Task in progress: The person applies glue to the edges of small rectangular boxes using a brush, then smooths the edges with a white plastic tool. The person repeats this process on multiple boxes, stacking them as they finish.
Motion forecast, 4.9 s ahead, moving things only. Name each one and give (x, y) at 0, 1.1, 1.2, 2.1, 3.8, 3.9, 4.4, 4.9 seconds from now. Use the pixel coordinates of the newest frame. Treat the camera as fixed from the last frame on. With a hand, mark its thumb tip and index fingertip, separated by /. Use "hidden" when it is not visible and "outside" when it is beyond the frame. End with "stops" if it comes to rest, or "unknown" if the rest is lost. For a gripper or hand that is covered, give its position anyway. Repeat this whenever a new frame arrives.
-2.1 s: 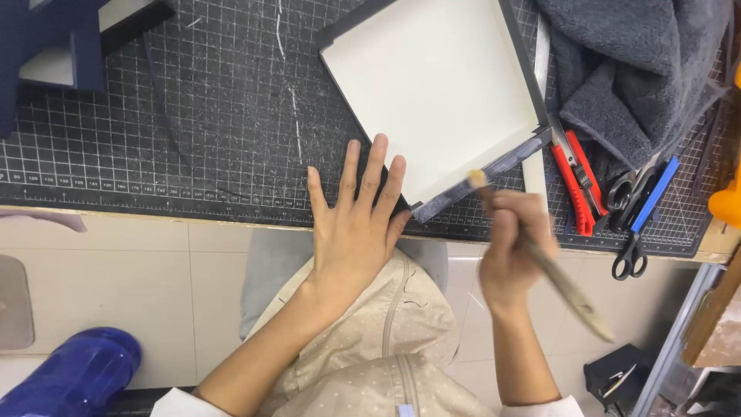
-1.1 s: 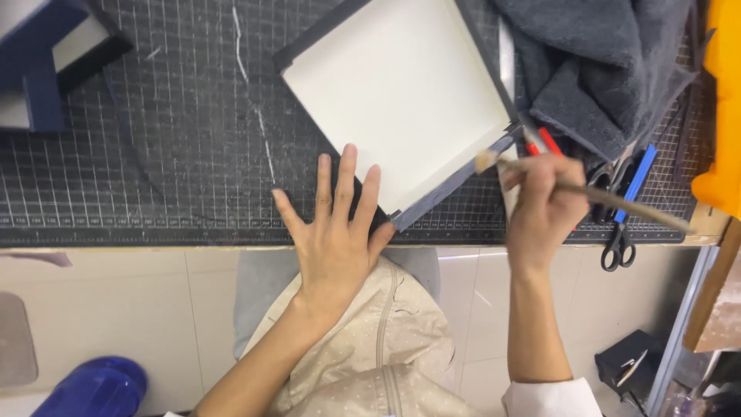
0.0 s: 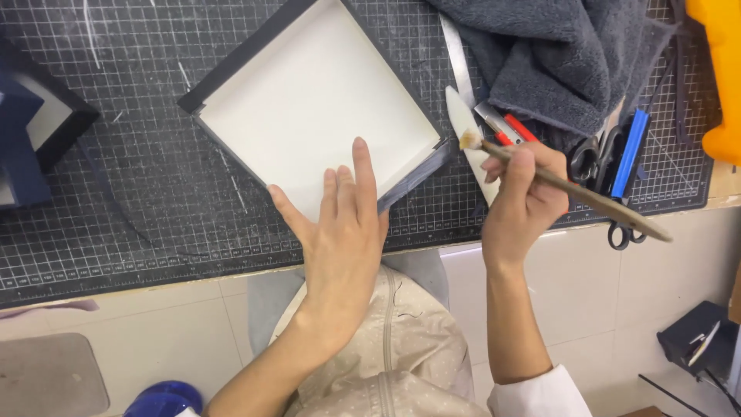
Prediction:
black shallow box with white interior: (316, 116) (323, 115) (322, 115) (329, 118) (326, 117) (326, 117) (322, 130) (326, 128)
wooden glue brush: (563, 186) (563, 197) (540, 192) (574, 188) hidden (631, 161) (436, 290) (506, 232)
left hand: (384, 209)/(360, 145) (424, 168)/(386, 118) (424, 168)/(386, 118) (421, 182)/(397, 125) (411, 260)/(434, 237) (409, 284)/(414, 258) (339, 239)/(315, 192) (341, 231)/(320, 187)
right hand: (528, 150)/(512, 154) (523, 165)/(508, 173) (496, 162)/(480, 168) (526, 155)/(506, 163) unknown

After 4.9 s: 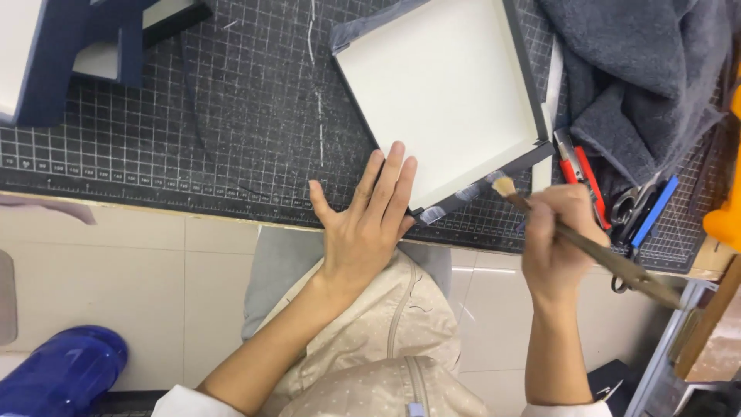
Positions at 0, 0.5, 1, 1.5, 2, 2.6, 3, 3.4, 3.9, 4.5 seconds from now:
wooden glue brush: (585, 244) (528, 281) (595, 254) (503, 280) (606, 259) (569, 250) (568, 252) (512, 233) (634, 208) (644, 228)
left hand: (418, 205)/(412, 158) (412, 208)/(415, 159) (419, 215)/(416, 159) (417, 217)/(415, 159) (418, 217)/(417, 161) (451, 212)/(455, 157) (436, 204)/(453, 166) (437, 201)/(455, 158) (479, 194)/(462, 162) (504, 185)/(465, 163)
right hand: (549, 199)/(537, 206) (484, 241)/(475, 245) (565, 208)/(554, 206) (469, 244)/(461, 249) (555, 217)/(538, 229) (541, 204)/(529, 202) (536, 205)/(515, 215) (512, 206)/(495, 218) (605, 177)/(580, 181) (615, 185)/(591, 185)

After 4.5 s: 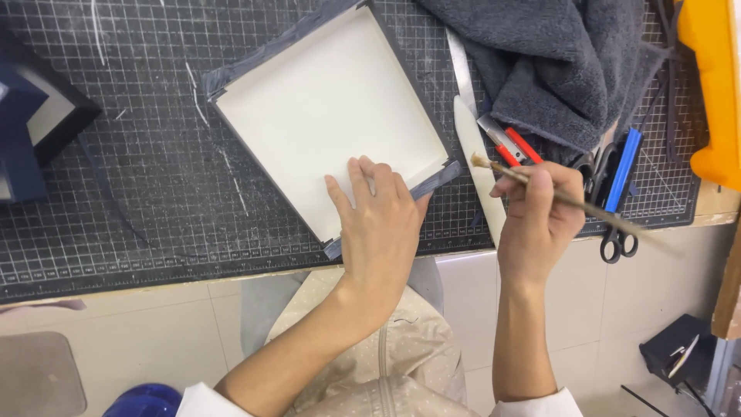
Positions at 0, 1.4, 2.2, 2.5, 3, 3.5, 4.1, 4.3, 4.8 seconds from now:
black shallow box with white interior: (332, 127) (339, 121) (292, 100) (292, 103) (289, 108) (288, 109) (300, 118) (300, 116) (323, 95)
wooden glue brush: (573, 205) outside hidden hidden hidden hidden hidden hidden hidden
white plastic bone folder: (478, 168) (478, 168) (449, 159) (342, 239) (370, 206) (384, 176) (449, 160) stops
left hand: (427, 192)/(382, 179) (376, 193)/(394, 177) (369, 179)/(355, 127) (332, 78)/(352, 112) (296, 68)/(353, 116) (310, 80)/(350, 115) (311, 227)/(348, 167) (322, 223)/(357, 168) (372, 185)/(373, 188)
right hand: (531, 168)/(513, 171) outside (449, 178)/(450, 141) (351, 254)/(342, 222) (370, 214)/(375, 176) (382, 184)/(392, 145) (400, 206)/(380, 197) (396, 194)/(380, 188) (400, 176)/(388, 175)

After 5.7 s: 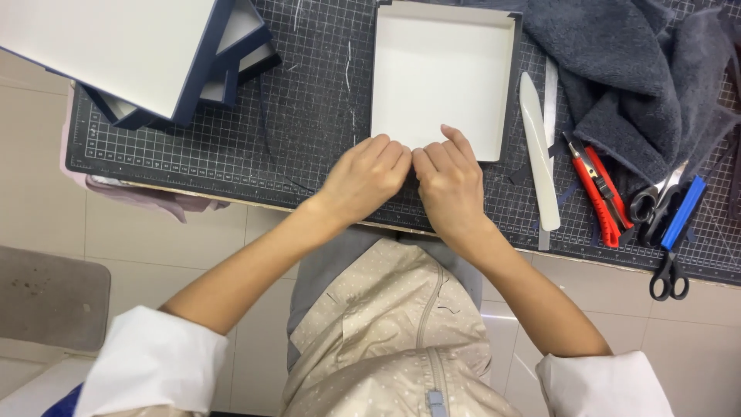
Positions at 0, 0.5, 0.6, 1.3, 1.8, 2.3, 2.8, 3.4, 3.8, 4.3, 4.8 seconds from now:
black shallow box with white interior: (443, 83) (442, 83) (430, 82) (425, 107) (425, 108) (429, 101) (416, 102) (498, 116) (506, 113) (500, 122) (501, 119)
white plastic bone folder: (540, 151) (542, 140) (543, 141) (461, 152) (453, 167) (551, 87) (542, 207) (525, 207) (462, 245) (521, 210) (533, 200)
left hand: (402, 157)/(399, 158) (386, 153)/(384, 155) (403, 176)/(399, 174) (437, 210)/(450, 149) (437, 208)/(451, 150) (427, 205)/(445, 145) (348, 121)/(295, 58) (414, 155)/(420, 142) (417, 151)/(421, 140) (421, 160)/(425, 147) (422, 156)/(427, 144)
right hand: (421, 154)/(418, 159) (533, 162)/(555, 139) (538, 175)/(566, 152) (458, 200)/(466, 161) (448, 199)/(462, 166) (548, 119)/(564, 90) (545, 201)/(552, 163) (497, 179)/(492, 155) (428, 226)/(413, 206) (486, 173)/(484, 150) (501, 152)/(502, 136)

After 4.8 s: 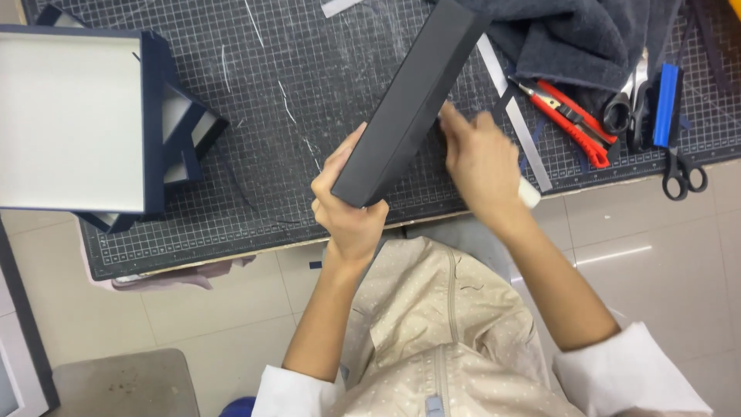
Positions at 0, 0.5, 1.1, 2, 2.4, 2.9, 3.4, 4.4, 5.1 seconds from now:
black shallow box with white interior: (410, 102) (405, 100) (399, 97) (390, 94) (376, 96) (364, 107) (336, 127) (363, 112) (358, 114)
white plastic bone folder: (492, 156) (493, 147) (452, 205) (475, 149) (454, 193) (477, 165) (462, 180) (451, 199) (455, 178)
left hand: (359, 161)/(350, 152) (361, 158)/(348, 150) (355, 155)/(345, 150) (350, 167)/(340, 160) (335, 153)/(321, 137) (338, 153)/(331, 142) (305, 188)/(301, 183) (345, 146)/(352, 141) (340, 146)/(329, 136)
right hand: (448, 124)/(444, 108) (454, 123)/(449, 107) (414, 191)/(402, 170) (442, 138)/(437, 118) (419, 191)/(406, 181) (435, 158)/(426, 145) (420, 175)/(408, 165) (412, 193)/(399, 189) (420, 170)/(408, 165)

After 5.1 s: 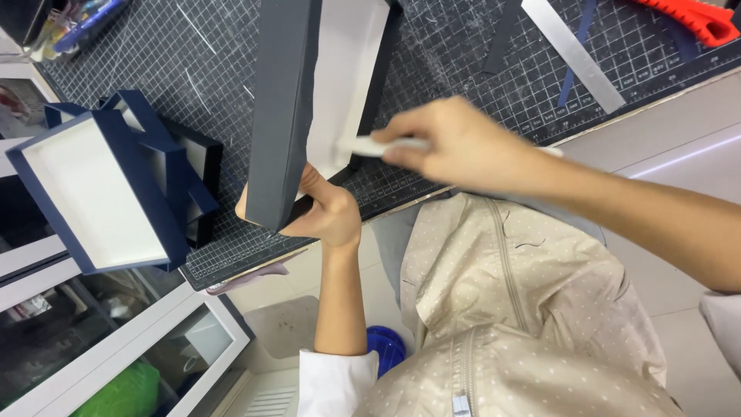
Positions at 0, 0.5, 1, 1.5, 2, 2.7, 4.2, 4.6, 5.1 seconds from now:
black shallow box with white interior: (318, 102) (318, 94) (377, 87) (360, 93) (351, 98) (335, 92) (339, 76) (334, 74) (334, 80)
white plastic bone folder: (446, 149) (634, 35) outside (570, 137) (488, 120) (523, 26) (517, 82) stops
left hand: (290, 162)/(259, 169) (291, 172)/(266, 175) (278, 35)/outside (473, 72)/outside (412, 123)/(415, 79) (380, 175)/(391, 110) (371, 151)/(376, 154) (349, 165)/(354, 166) (321, 180)/(327, 180)
right hand: (395, 155)/(386, 149) outside (671, 25)/outside (560, 141)/(560, 94) (485, 127)/(473, 104) (517, 13)/(493, 0) (442, 98)/(442, 114) (402, 128)/(405, 144) (377, 146)/(375, 160)

